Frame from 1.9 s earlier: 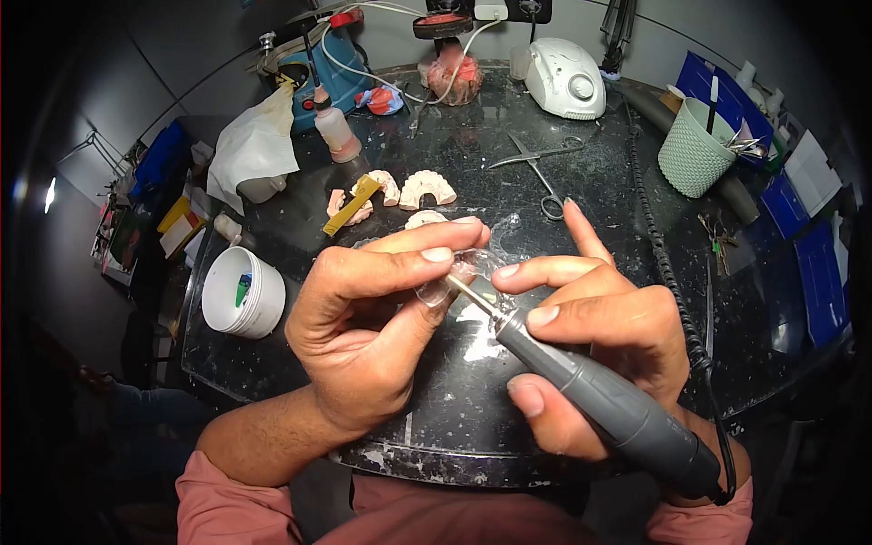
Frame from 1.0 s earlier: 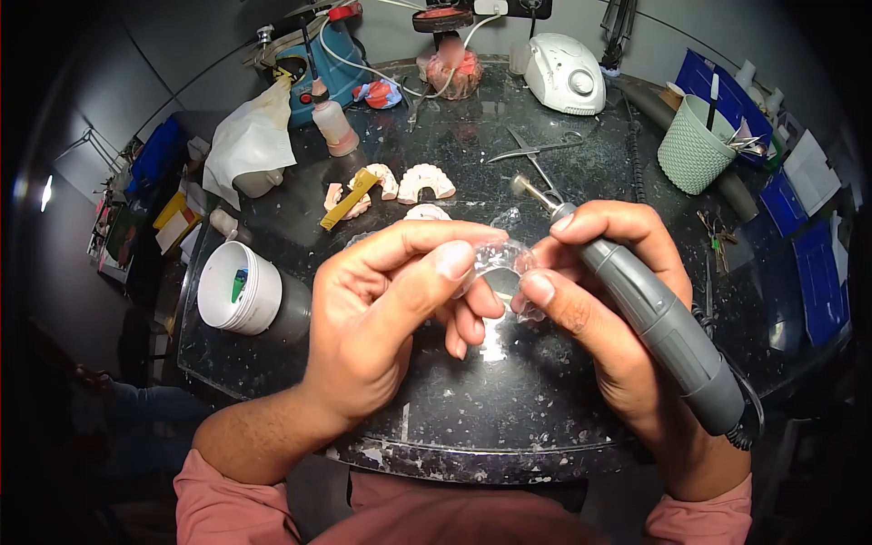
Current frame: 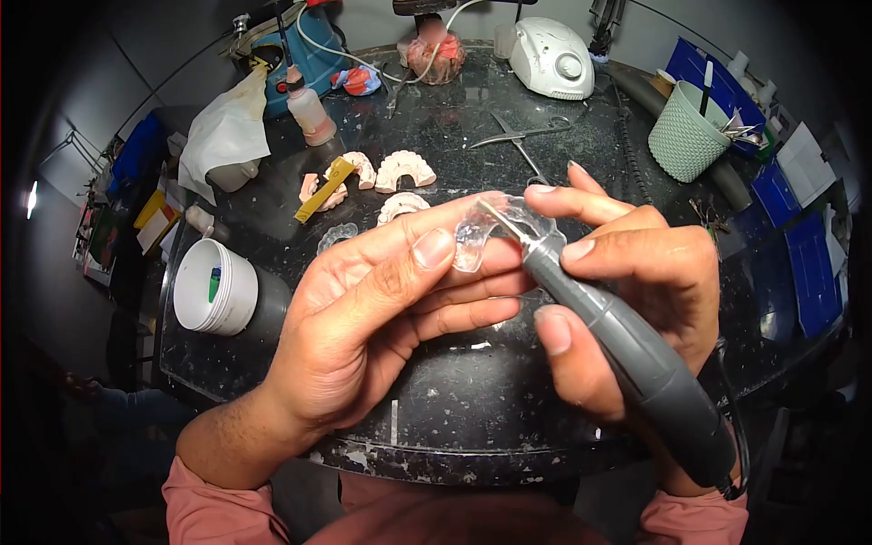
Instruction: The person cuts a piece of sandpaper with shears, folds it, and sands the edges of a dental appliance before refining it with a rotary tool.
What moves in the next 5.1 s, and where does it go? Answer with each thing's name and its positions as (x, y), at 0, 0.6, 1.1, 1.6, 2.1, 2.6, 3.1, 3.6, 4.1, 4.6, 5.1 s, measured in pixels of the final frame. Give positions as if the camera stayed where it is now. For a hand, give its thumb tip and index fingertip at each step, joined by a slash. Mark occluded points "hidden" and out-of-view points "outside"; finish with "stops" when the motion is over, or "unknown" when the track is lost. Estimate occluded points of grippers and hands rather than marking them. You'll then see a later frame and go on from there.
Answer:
clear plastic dental aligner: (499, 221) (507, 217) (514, 215) (517, 217) (509, 224) (508, 225) (511, 216) stops
gray rotary tool handpiece: (629, 357) (619, 367) (622, 376) (620, 376) (642, 379) (628, 381) (619, 382) (621, 375) (626, 374) (622, 384) (620, 378)
left hand: (425, 222)/(474, 201) (439, 235)/(476, 195) (444, 242)/(479, 195) (448, 248)/(476, 197) (459, 252)/(475, 196) (452, 250)/(472, 198) (469, 265)/(477, 191) (468, 270)/(479, 200) (474, 270)/(481, 195) (467, 262)/(486, 191) (463, 258)/(484, 192)
right hand: (530, 337)/(579, 263) (520, 336)/(576, 265) (520, 337)/(576, 271) (526, 328)/(578, 265) (535, 338)/(590, 273) (526, 332)/(577, 270) (530, 336)/(583, 275) (533, 332)/(593, 262) (530, 329)/(585, 263) (524, 352)/(575, 291) (523, 344)/(577, 275)

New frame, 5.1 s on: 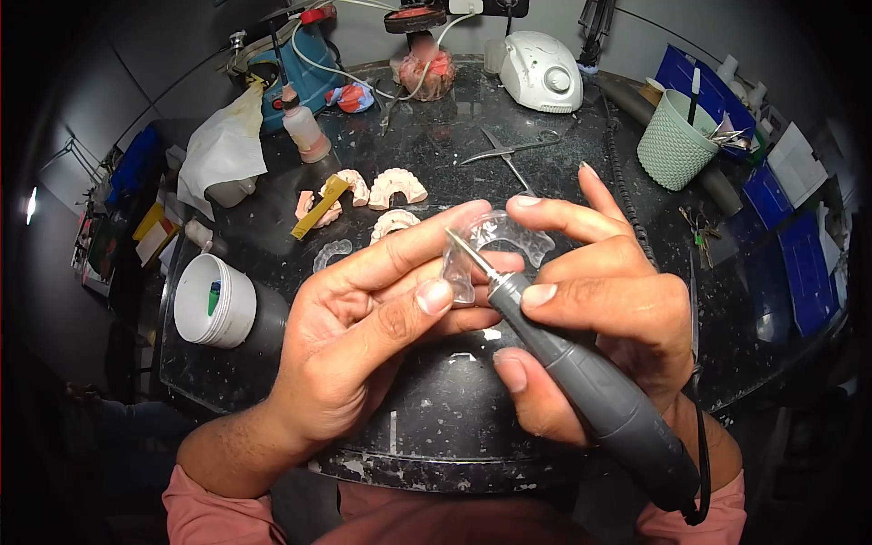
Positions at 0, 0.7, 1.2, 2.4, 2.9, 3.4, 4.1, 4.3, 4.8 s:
clear plastic dental aligner: (493, 233) (472, 228) (468, 230) (477, 246) (481, 278) (473, 272) (467, 261) (469, 256) (470, 240)
gray rotary tool handpiece: (597, 386) (608, 380) (607, 391) (595, 396) (584, 402) (592, 387) (601, 386) (601, 386) (606, 393)
left hand: (446, 276)/(469, 211) (432, 281)/(454, 198) (433, 284)/(449, 196) (451, 290)/(464, 209) (435, 288)/(453, 236) (424, 282)/(460, 227) (428, 274)/(452, 213) (425, 277)/(447, 215) (425, 286)/(433, 215)
right hand: (506, 355)/(550, 290) (510, 372)/(559, 304) (508, 388)/(558, 311) (504, 369)/(549, 309) (497, 364)/(521, 317) (506, 358)/(549, 296) (509, 357)/(552, 298) (515, 359)/(563, 295) (514, 370)/(558, 301)

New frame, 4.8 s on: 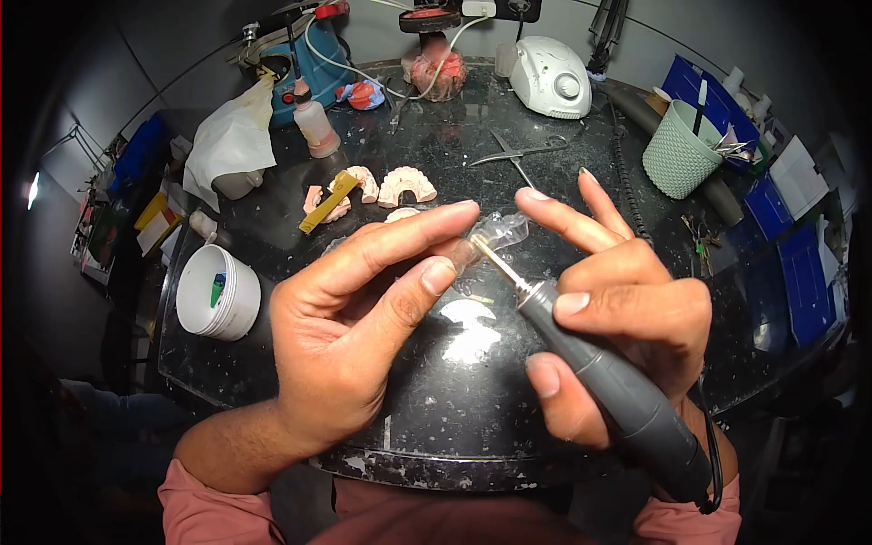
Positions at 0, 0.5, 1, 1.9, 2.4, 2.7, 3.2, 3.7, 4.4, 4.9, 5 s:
clear plastic dental aligner: (488, 238) (502, 274) (504, 312) (484, 255) (488, 259) (489, 262) (491, 260) (493, 257) (491, 256) (488, 251) (489, 243)
gray rotary tool handpiece: (617, 388) (672, 338) (651, 346) (597, 392) (602, 396) (602, 391) (610, 390) (602, 401) (615, 394) (631, 388) (626, 400)
left hand: (442, 282)/(452, 213) (449, 285)/(475, 222) (470, 306)/(507, 274) (443, 280)/(477, 217) (452, 285)/(476, 213) (451, 288)/(478, 219) (456, 288)/(479, 216) (453, 290)/(479, 219) (455, 295)/(478, 220) (455, 300)/(473, 222) (452, 299)/(468, 223)
right hand: (528, 366)/(575, 299) (588, 286)/(646, 204) (553, 281)/(575, 240) (514, 367)/(569, 296) (505, 378)/(563, 305) (503, 374)/(556, 308) (511, 376)/(565, 307) (506, 384)/(559, 320) (519, 371)/(582, 303) (533, 380)/(592, 303) (530, 388)/(590, 310)

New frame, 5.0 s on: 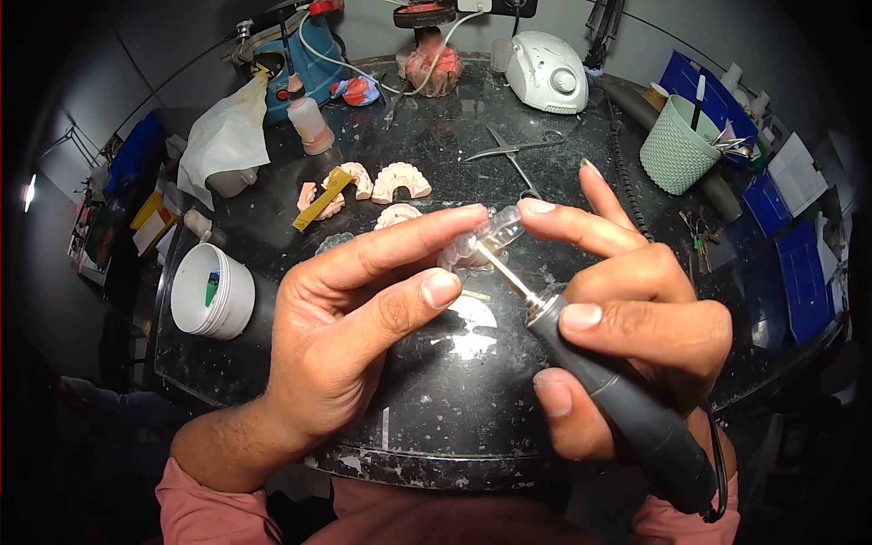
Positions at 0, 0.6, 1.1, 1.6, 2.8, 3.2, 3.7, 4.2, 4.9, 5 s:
clear plastic dental aligner: (482, 238) (481, 239) (477, 265) (475, 268) (474, 278) (477, 275) (476, 272) (469, 243) stops
gray rotary tool handpiece: (624, 401) (621, 406) (615, 404) (596, 413) (594, 425) (596, 424) (598, 427) (593, 437) (588, 441) (587, 441)
left hand: (444, 297)/(461, 218) (446, 303)/(457, 216) (447, 288)/(468, 215) (443, 288)/(476, 226) (448, 307)/(465, 240) (446, 303)/(459, 234) (447, 313)/(454, 244) (449, 327)/(432, 276) (446, 326)/(430, 290) (446, 326)/(430, 290)
right hand: (524, 388)/(586, 308) (523, 400)/(588, 327) (514, 390)/(573, 316) (502, 388)/(573, 319) (503, 405)/(570, 350) (502, 401)/(564, 351) (506, 404)/(563, 359) (499, 419)/(580, 361) (490, 434)/(568, 375) (491, 429)/(573, 371)

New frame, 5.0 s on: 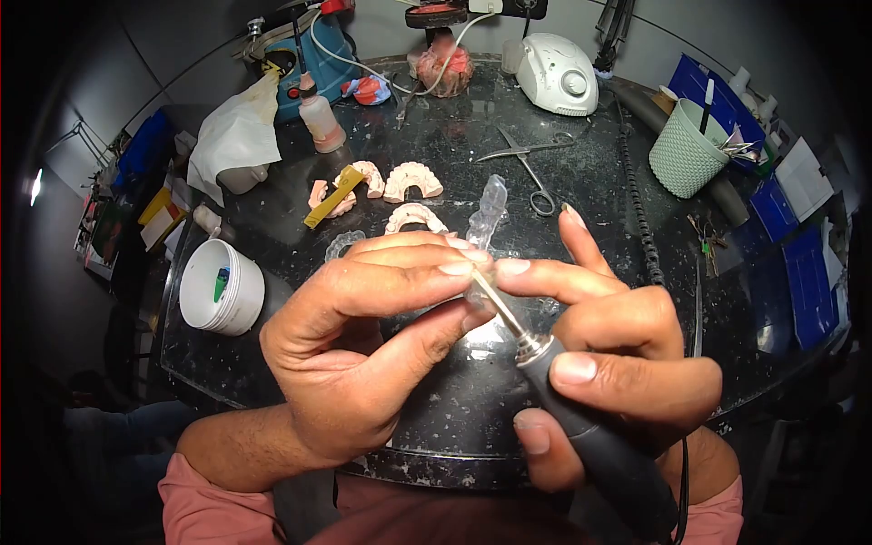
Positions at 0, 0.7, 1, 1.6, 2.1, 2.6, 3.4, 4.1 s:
clear plastic dental aligner: (482, 237) (493, 239) (506, 243) (504, 256) (490, 256) (487, 230) (490, 222) (501, 233)
gray rotary tool handpiece: (598, 439) (608, 434) (602, 438) (601, 438) (626, 405) (611, 396) (619, 389) (632, 423)
left hand: (459, 325)/(446, 289) (456, 324)/(446, 286) (446, 318)/(456, 280) (446, 314)/(467, 269) (467, 321)/(461, 235) (430, 277)/(442, 205) (443, 285)/(433, 211) (438, 280)/(452, 246)
right hand: (504, 427)/(586, 369) (507, 429)/(587, 367) (509, 421)/(588, 370) (506, 429)/(581, 371) (532, 401)/(605, 327) (519, 373)/(582, 296) (520, 386)/(597, 279) (540, 478)/(575, 342)

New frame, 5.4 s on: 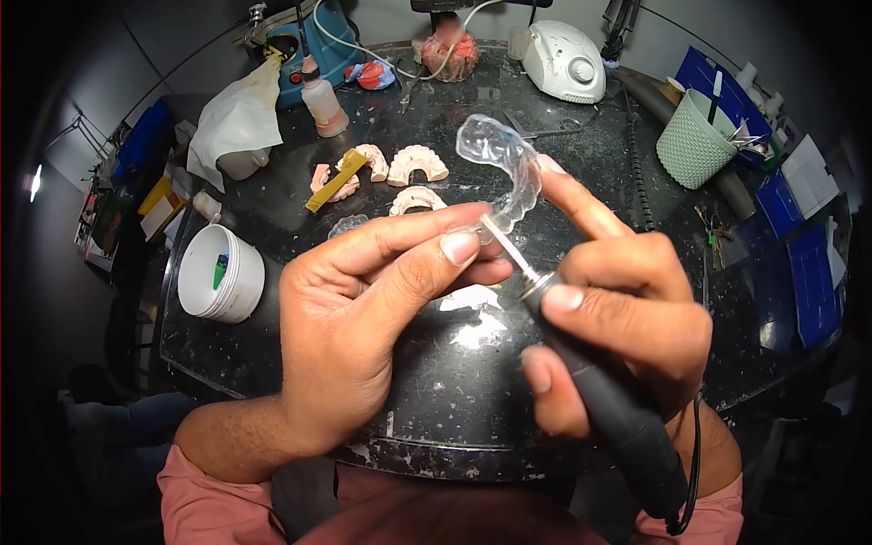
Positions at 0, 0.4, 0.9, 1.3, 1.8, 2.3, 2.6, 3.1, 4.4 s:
clear plastic dental aligner: (512, 170) (509, 169) (506, 162) (509, 164) (512, 168) (512, 170) (517, 173) (511, 179) (536, 189)
gray rotary tool handpiece: (612, 388) (609, 387) (601, 389) (602, 392) (619, 384) (620, 384) (637, 377) (616, 392) (653, 371)
left hand: (452, 250)/(476, 223) (450, 242)/(477, 217) (459, 250)/(483, 205) (459, 253)/(484, 205) (457, 252)/(489, 216) (465, 256)/(494, 218) (461, 254)/(498, 222) (452, 247)/(493, 224) (443, 272)/(462, 226)
right hand: (517, 363)/(556, 306) (521, 340)/(564, 278) (516, 361)/(531, 302) (517, 365)/(539, 307) (524, 355)/(555, 290) (530, 351)/(565, 283) (536, 353)/(586, 277) (532, 354)/(564, 290) (551, 348)/(600, 269)

